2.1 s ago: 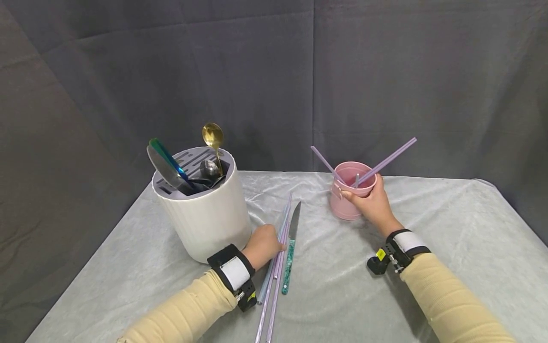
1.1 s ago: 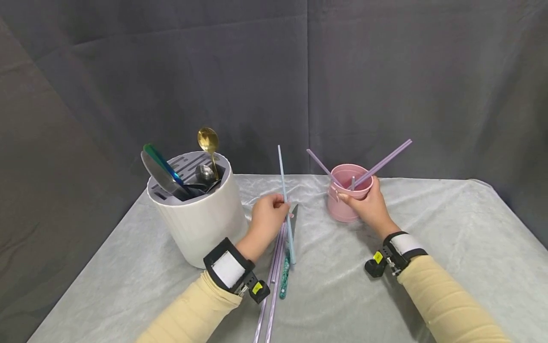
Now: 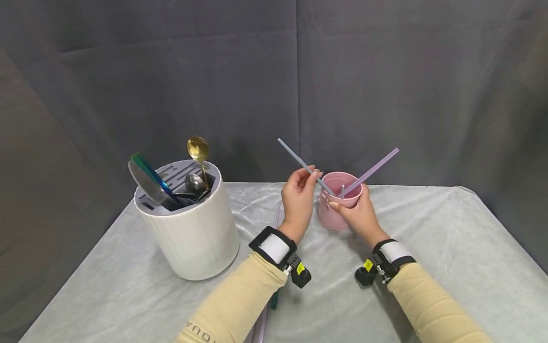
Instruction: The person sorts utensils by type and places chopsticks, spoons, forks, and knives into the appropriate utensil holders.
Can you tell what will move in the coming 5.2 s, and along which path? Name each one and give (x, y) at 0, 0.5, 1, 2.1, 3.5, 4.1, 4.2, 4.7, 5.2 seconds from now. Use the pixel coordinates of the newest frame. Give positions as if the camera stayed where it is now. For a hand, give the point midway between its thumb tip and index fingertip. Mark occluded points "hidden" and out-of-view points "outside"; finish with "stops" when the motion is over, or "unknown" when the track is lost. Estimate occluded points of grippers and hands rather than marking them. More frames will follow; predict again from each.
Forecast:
light blue chopstick: (308, 170) (324, 172) (325, 175) (321, 179) stops
purple chopstick: hidden hidden hidden (258, 300) (256, 275) (290, 195) (291, 179) (309, 163) (331, 179)
left hand: (314, 171) (328, 181) (330, 184) (277, 232) (267, 227) (282, 167) (281, 156) (299, 148) (328, 173)

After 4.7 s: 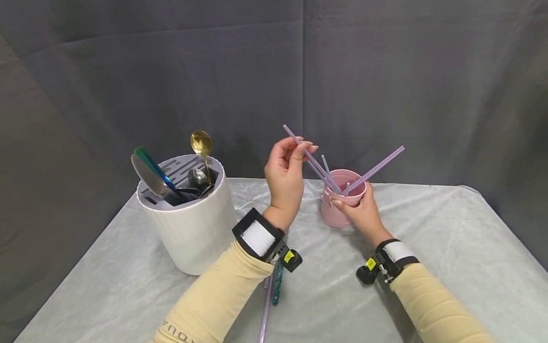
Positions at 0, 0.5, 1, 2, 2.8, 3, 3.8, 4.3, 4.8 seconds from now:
purple chopstick: (313, 160) (334, 177) (334, 182) (327, 179) (327, 179) (327, 179) (327, 179) hidden hidden
purple chopstick: (274, 243) (274, 243) (274, 243) (274, 243) (275, 240) (270, 243) (286, 177) (290, 153) (309, 156)
left hand: (304, 144) (332, 170) (334, 178) (277, 244) (274, 242) (275, 235) (295, 189) (305, 164) (322, 168)

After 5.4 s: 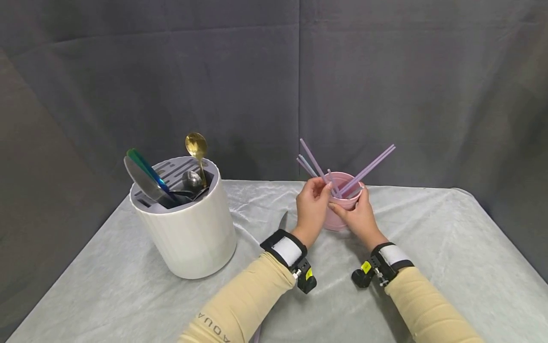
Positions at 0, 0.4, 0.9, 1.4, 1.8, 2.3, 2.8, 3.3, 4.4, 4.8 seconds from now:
purple chopstick: (319, 169) (327, 176) (318, 172) (318, 172) (318, 172) (318, 172) (318, 172) hidden hidden hidden
purple chopstick: (258, 334) (258, 334) (258, 334) (261, 298) (264, 297) (264, 283) (284, 194) (306, 170) (332, 185) (340, 188)
left hand: (327, 183) (331, 186) (306, 201) (271, 258) (275, 263) (275, 248) (283, 187) (304, 168) (334, 188) (317, 204)

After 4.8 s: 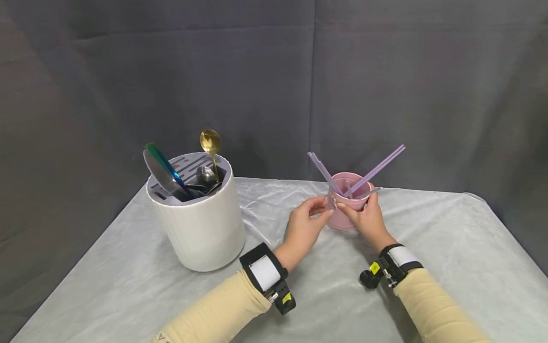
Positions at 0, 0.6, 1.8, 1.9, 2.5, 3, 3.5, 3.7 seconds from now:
knife with teal patterned handle: (286, 254) (286, 254) (286, 254) (286, 254) (285, 253) (293, 245) (283, 230) hidden
left hand: (326, 203) (262, 218) (186, 208) stops
right hand: (346, 192) (361, 193) (310, 238) (301, 242) (287, 252) (293, 242) (280, 232) unknown

